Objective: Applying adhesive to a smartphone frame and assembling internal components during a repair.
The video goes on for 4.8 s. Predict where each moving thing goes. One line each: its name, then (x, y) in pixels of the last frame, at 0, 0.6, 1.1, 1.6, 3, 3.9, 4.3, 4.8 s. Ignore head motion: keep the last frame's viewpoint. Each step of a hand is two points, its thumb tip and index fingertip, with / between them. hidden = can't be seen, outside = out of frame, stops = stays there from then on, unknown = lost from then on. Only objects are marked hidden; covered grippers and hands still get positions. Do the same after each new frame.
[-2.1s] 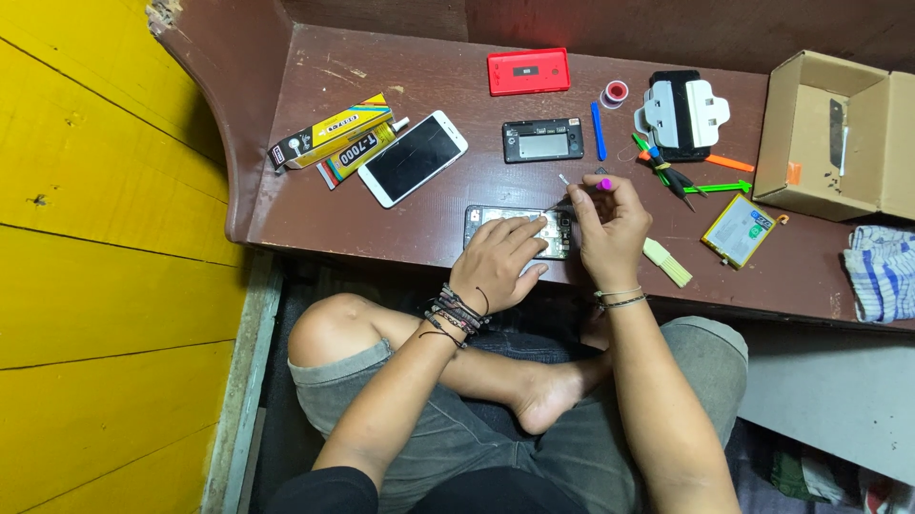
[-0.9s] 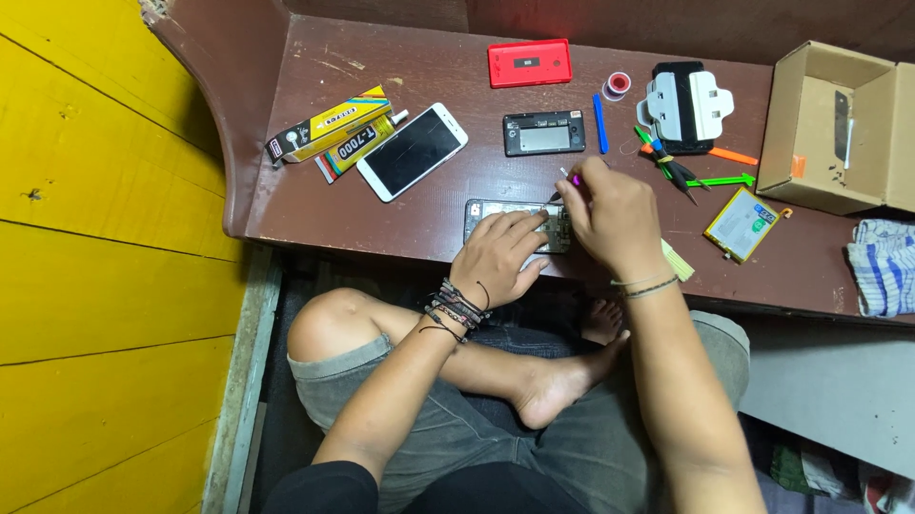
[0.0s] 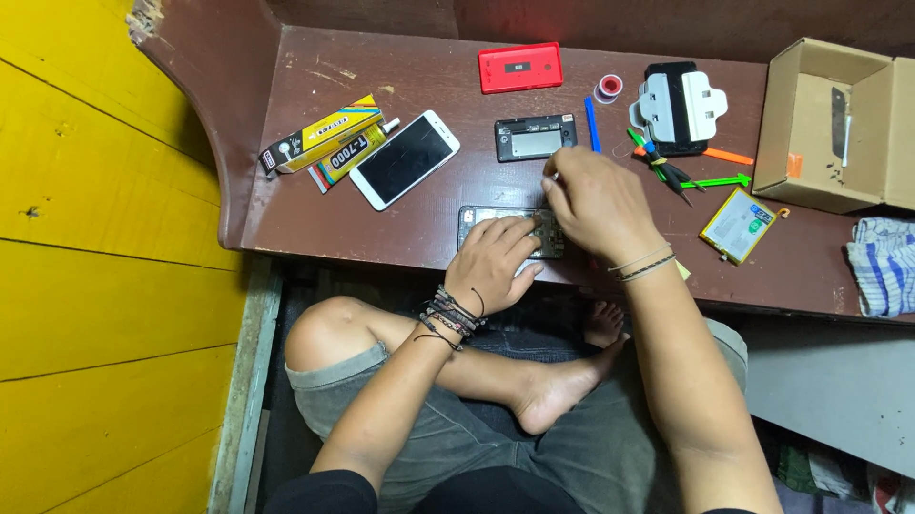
black screwdriver with pink cap: (552, 180) (560, 187) (553, 193) (691, 164) (545, 199) (546, 202) (596, 189) (647, 172)
left hand: (541, 263)/(539, 240) (543, 264)/(540, 240) (542, 264)/(540, 240) (488, 233)/(486, 223) (458, 222)/(463, 219) (455, 218)/(462, 218) (457, 219)/(464, 210) (490, 241)/(479, 207)
right hand: (546, 181)/(556, 179) (554, 196)/(565, 178) (554, 202)/(558, 186) (705, 170)/(709, 155) (525, 248)/(534, 213) (526, 250)/(535, 214) (583, 239)/(579, 216) (625, 225)/(629, 194)

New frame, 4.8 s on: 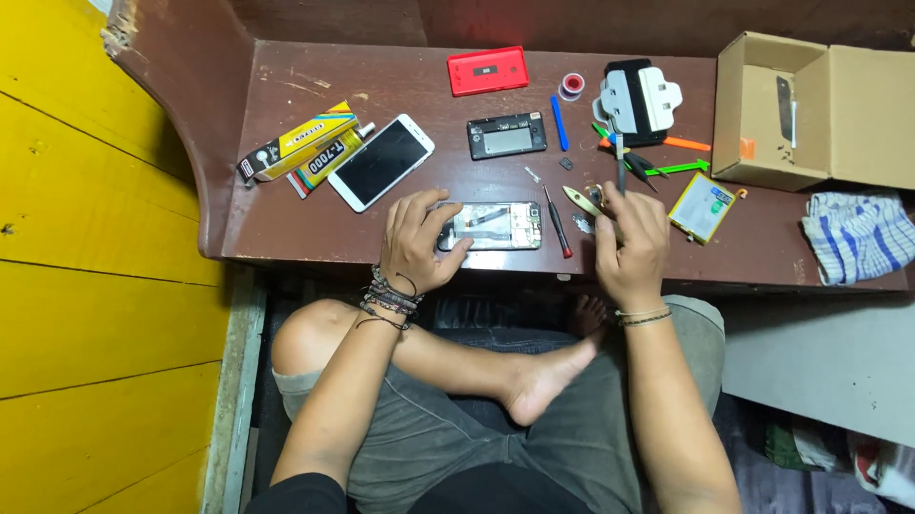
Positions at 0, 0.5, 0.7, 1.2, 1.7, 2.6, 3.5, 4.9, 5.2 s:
black screwdriver with pink cap: (619, 161) (585, 225) (576, 225) (569, 212) hidden hidden (579, 217) hidden hidden
small silver metal bracket: (532, 174) (532, 174) (532, 174) (532, 174) (539, 171) hidden (538, 271) (520, 221) (519, 221)
left hand: (474, 238)/(460, 205) (472, 237)/(450, 205) (474, 238)/(452, 206) (474, 231)/(451, 201) (471, 230)/(451, 207) (487, 241)/(492, 234) (533, 272)/(529, 284) (510, 251)/(513, 241) (508, 251)/(515, 241)
right hand: (602, 215)/(604, 185) (598, 244)/(588, 216) (582, 243)/(577, 218) (577, 228)/(575, 213) (550, 179)/(555, 172) (545, 215)/(541, 217) (544, 268)/(544, 260) (528, 222)/(532, 218) (523, 219)/(530, 219)

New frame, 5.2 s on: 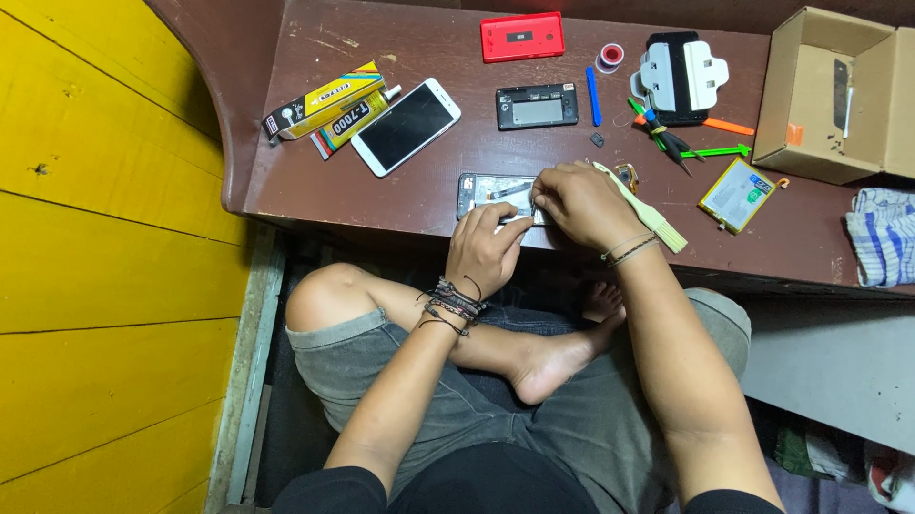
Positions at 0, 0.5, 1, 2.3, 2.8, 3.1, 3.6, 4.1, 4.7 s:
small silver metal bracket: (533, 201) (539, 205) (536, 203) (549, 194) (533, 211) (556, 195) (575, 178) (568, 179) (566, 185)
right hand: (538, 200)/(545, 200) (542, 200)/(555, 206) (543, 201)/(551, 205) (559, 203)/(553, 194) (539, 208)/(543, 205) (565, 193)/(568, 190) (587, 177)/(589, 174) (575, 182)/(580, 180) (578, 189)/(585, 192)

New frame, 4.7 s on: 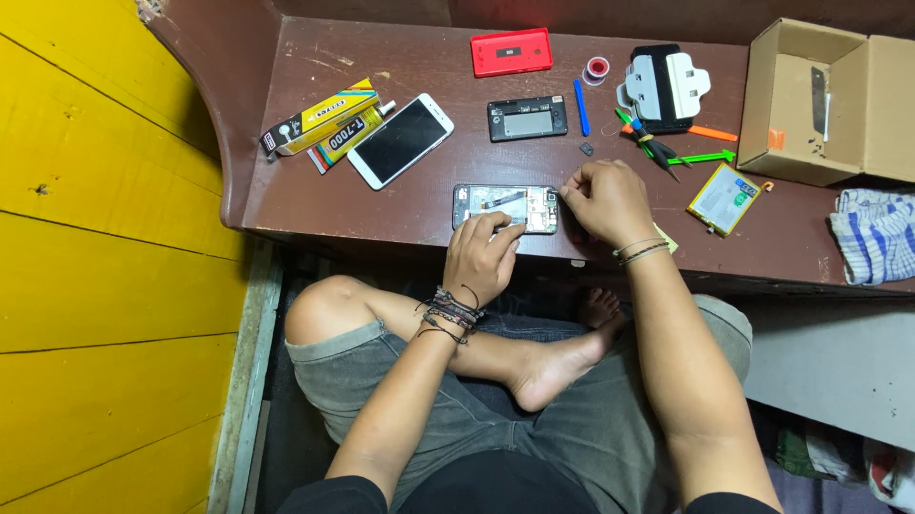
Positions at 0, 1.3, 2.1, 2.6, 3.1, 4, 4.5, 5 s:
small silver metal bracket: (558, 191) (551, 189) (547, 188) (554, 185) (545, 195) (558, 193) (554, 191) (533, 224)
right hand: (569, 195)/(576, 198) (563, 194)/(558, 189) (559, 194)/(554, 188) (567, 194)/(562, 185) (552, 203)/(551, 191) (570, 196)/(565, 188) (563, 195)/(563, 189) (543, 229)/(546, 222)

